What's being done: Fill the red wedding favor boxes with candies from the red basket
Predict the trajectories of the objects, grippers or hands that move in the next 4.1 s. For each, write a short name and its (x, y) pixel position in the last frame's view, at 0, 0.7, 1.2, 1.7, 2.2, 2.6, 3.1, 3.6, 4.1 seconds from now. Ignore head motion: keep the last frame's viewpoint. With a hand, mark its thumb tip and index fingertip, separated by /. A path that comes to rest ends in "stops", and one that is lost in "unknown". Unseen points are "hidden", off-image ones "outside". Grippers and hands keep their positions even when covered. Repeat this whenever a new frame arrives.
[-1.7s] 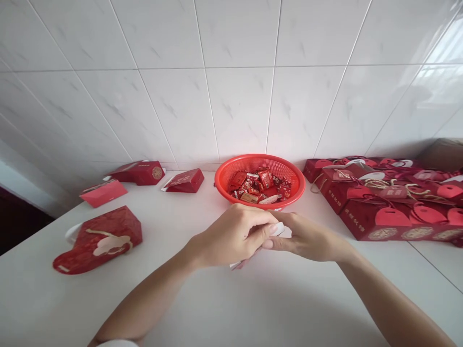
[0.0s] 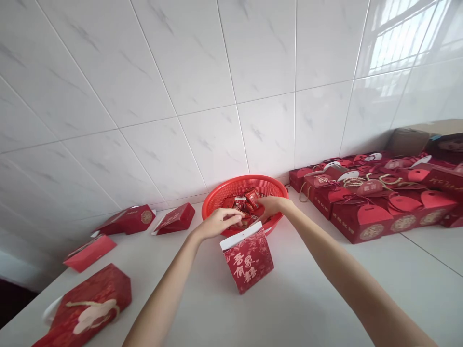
handful of red and white wrapped candies: hidden (253, 211) (252, 203) (249, 197) (248, 196) (252, 195) (269, 194) stops
left hand: (244, 218)/(245, 224) (254, 227)/(255, 228) (257, 216)/(248, 192) (249, 203)/(242, 188) (242, 198)/(239, 187) (255, 213)/(251, 192) (264, 238)/(268, 222) (251, 222)/(253, 218) (242, 192)/(248, 193)
right hand: (262, 220)/(258, 210) (257, 211)/(256, 208) (259, 202)/(256, 203) (251, 196)/(253, 190) (252, 188)/(254, 191) (251, 188)/(255, 190) (261, 183)/(266, 183) stops

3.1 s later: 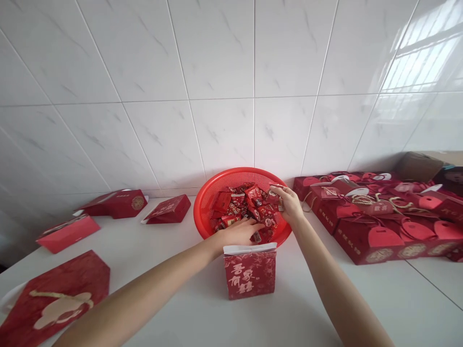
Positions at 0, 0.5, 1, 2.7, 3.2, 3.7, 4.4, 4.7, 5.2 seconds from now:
handful of red and white wrapped candies: (275, 199) (276, 202) (277, 201) (279, 199) (279, 197) (281, 195) (292, 227) (277, 230) (284, 232)
small red-orange wrapped candy: hidden hidden hidden hidden hidden (255, 197) (247, 243) (248, 235) (249, 235)
left hand: (264, 246)/(269, 228) (250, 226)/(252, 222) (245, 192)/(252, 194) (243, 213)/(249, 211) (254, 212)/(260, 208) (259, 199)/(256, 201) (249, 248)/(256, 248) (247, 239)/(254, 237) (243, 241)/(254, 243)
right hand: (269, 187)/(274, 187) (268, 189)/(275, 193) (269, 186)/(273, 190) (272, 188)/(279, 188) (274, 188)/(278, 187) (274, 185)/(281, 185) (282, 238)/(276, 221) (265, 239)/(260, 227) (275, 243)/(267, 231)

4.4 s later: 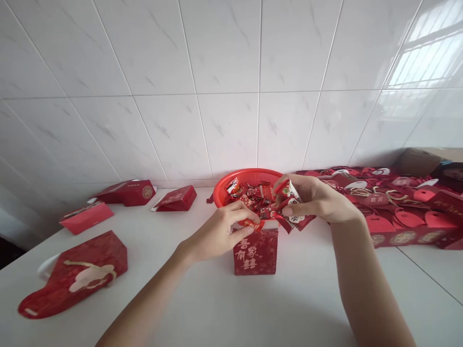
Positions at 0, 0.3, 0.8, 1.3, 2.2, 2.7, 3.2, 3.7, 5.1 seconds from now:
handful of red and white wrapped candies: (292, 205) (278, 211) (285, 212) (282, 215) (259, 208) (258, 205) (256, 201) (258, 226) hidden
small red-orange wrapped candy: (251, 224) (252, 218) (253, 218) (245, 215) hidden hidden hidden hidden hidden
left hand: (253, 228)/(259, 228) (251, 221)/(257, 220) (248, 223)/(257, 225) (248, 228)/(258, 237) (255, 236)/(258, 224) (257, 239)/(262, 221) (255, 240)/(260, 219) (257, 246)/(258, 230) (241, 220)/(249, 210)
right hand: (283, 214)/(278, 201) (268, 218)/(264, 209) (276, 221)/(269, 212) (272, 222)/(269, 215) (253, 213)/(250, 203) (247, 219)/(249, 210) (253, 206)/(251, 200) (252, 230)/(245, 221) (262, 216)/(263, 217)

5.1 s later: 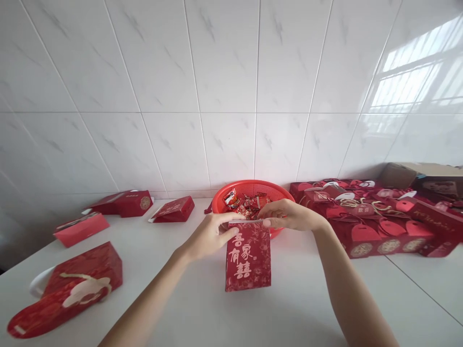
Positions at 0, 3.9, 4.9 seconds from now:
dark red hexagonal favor box with gold emblem: (135, 203) (135, 203) (159, 211)

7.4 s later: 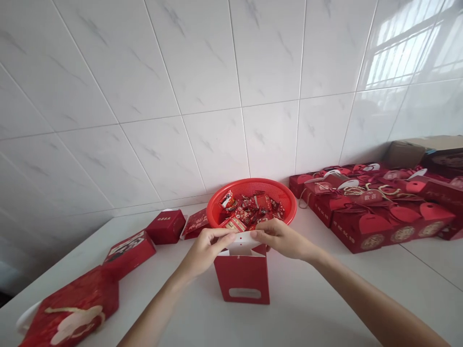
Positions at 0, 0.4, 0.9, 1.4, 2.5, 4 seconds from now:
plain red favor box with oval window: (243, 270) (254, 279) (256, 283) stops
handful of red wrapped candies: hidden hidden (259, 201) (260, 198) (257, 192) (271, 193)
left hand: (238, 232)/(241, 242) (250, 238)/(251, 248) (246, 210)/(249, 211) (245, 221)/(250, 199) (258, 194)/(260, 192) (250, 219)/(256, 214)
right hand: (249, 230)/(267, 244) (258, 200)/(261, 209) (259, 205)/(262, 209) (261, 196)/(260, 196) (257, 194)/(260, 196) (269, 187)/(269, 186)

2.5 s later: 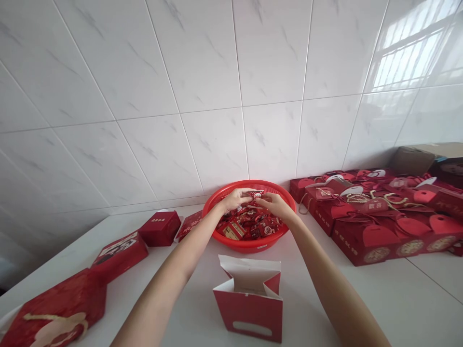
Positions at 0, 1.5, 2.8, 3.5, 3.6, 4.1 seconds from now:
handful of red wrapped candies: (256, 197) (270, 199) (267, 194) (267, 196) (267, 195) (262, 201)
left hand: (257, 199)/(259, 197) (247, 225)/(254, 220) (259, 204)/(254, 196) (262, 205)/(261, 201) (261, 202)/(260, 200) (260, 201)/(256, 202)
right hand: (255, 199)/(259, 202) (269, 192)/(269, 192) (262, 193)/(265, 194) (261, 197)/(265, 195) (260, 197)/(264, 195) (257, 212)/(256, 196)

